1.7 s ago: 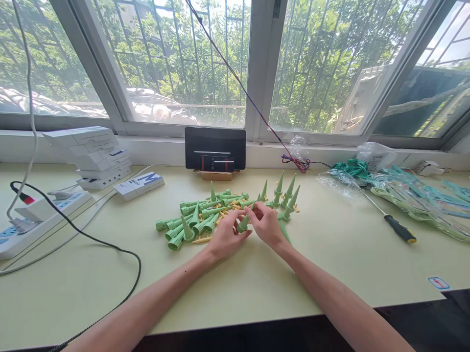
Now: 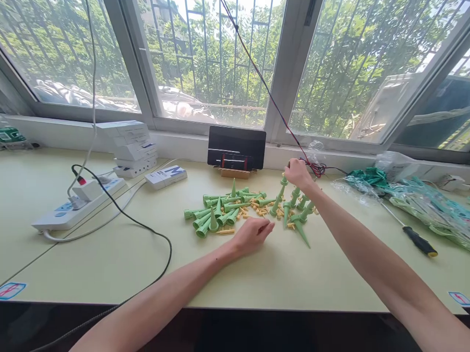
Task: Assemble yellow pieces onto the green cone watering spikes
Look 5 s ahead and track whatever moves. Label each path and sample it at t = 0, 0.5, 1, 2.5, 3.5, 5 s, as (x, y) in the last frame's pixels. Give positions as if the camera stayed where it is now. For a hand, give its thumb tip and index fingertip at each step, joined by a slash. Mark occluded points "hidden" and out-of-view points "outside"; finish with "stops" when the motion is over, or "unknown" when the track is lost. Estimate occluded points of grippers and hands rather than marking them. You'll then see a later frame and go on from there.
green cone watering spike: (226, 217) (226, 217) (226, 217) (226, 217) (246, 212) (256, 211)
left hand: (273, 225)/(267, 239) (275, 227)/(267, 241) (275, 228)/(267, 242) (284, 258)/(270, 264) (282, 251)/(267, 261) (256, 207)/(253, 207)
right hand: (286, 169)/(286, 172) (286, 178)/(284, 184) (287, 175)/(287, 172) (234, 229)/(226, 220) (250, 217)/(243, 207) (260, 220)/(254, 213)

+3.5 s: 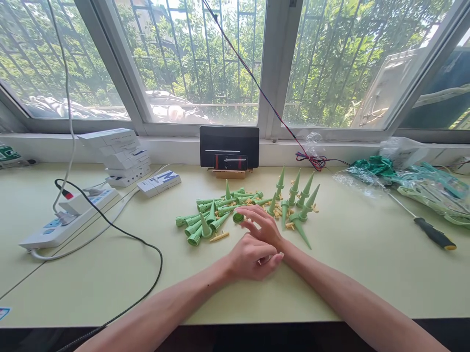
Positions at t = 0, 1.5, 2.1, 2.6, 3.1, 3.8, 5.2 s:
green cone watering spike: (239, 216) (251, 214) (246, 205) (246, 206) (241, 200) (249, 207) (250, 209)
left hand: (279, 257)/(264, 268) (250, 209)/(248, 209) (250, 210)/(245, 204) (252, 212)/(245, 202) (244, 208)/(240, 201) (254, 212)/(249, 206) (253, 215)/(251, 206)
right hand: (244, 221)/(235, 211) (255, 223)/(248, 217) (255, 223)/(251, 219) (260, 222)/(253, 215) (252, 230)/(240, 225) unknown

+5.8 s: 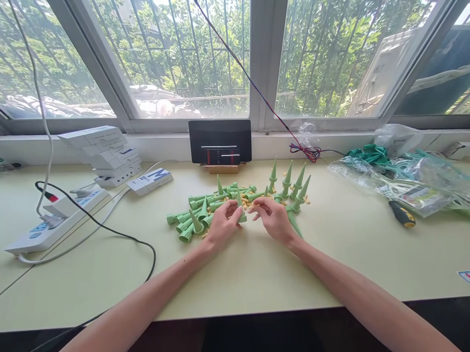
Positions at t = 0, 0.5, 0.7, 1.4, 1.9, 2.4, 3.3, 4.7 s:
right hand: (254, 205)/(253, 207) (252, 209)/(251, 212) (251, 210)/(251, 212) (251, 213)/(250, 216) (251, 213)/(249, 215) (250, 213)/(251, 217) (249, 215)/(244, 209) (249, 214)/(261, 224)

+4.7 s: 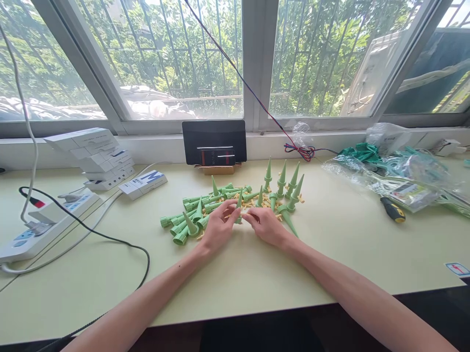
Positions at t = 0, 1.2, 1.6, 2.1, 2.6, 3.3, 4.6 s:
small yellow valve piece: (242, 213) (247, 209) stops
left hand: (241, 210)/(240, 204) (244, 215)/(244, 201) (242, 211)/(246, 205) (245, 215)/(250, 212) (245, 216)/(239, 208) (245, 216)/(244, 212) (242, 212)/(247, 210)
right hand: (244, 214)/(256, 224) (249, 208)/(253, 222) stops

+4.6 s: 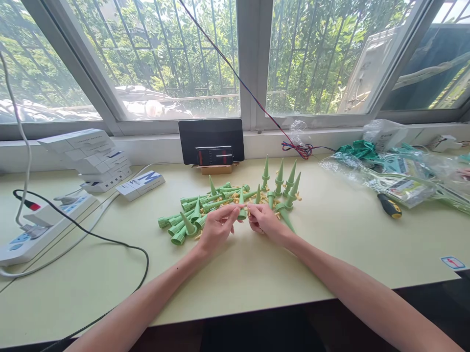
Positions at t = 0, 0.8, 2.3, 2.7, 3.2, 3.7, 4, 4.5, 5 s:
left hand: (239, 211)/(245, 209) (241, 213)/(243, 203) (244, 217)/(247, 213) (244, 216)/(241, 209) (243, 216)/(242, 212) (243, 216)/(242, 208) (240, 212)/(244, 214) (239, 210)/(242, 219) (240, 212)/(245, 212)

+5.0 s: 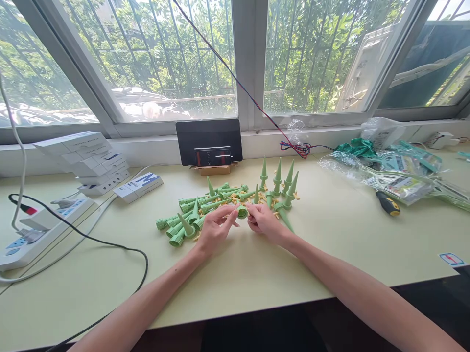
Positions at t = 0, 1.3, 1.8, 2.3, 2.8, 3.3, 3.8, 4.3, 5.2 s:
left hand: (238, 212)/(243, 213) (241, 217)/(244, 203) (241, 217)/(242, 203) (240, 216)/(243, 204) (241, 217)/(246, 207) (242, 217)/(247, 214) (243, 218)/(244, 206) (242, 216)/(239, 201) (240, 216)/(239, 201)

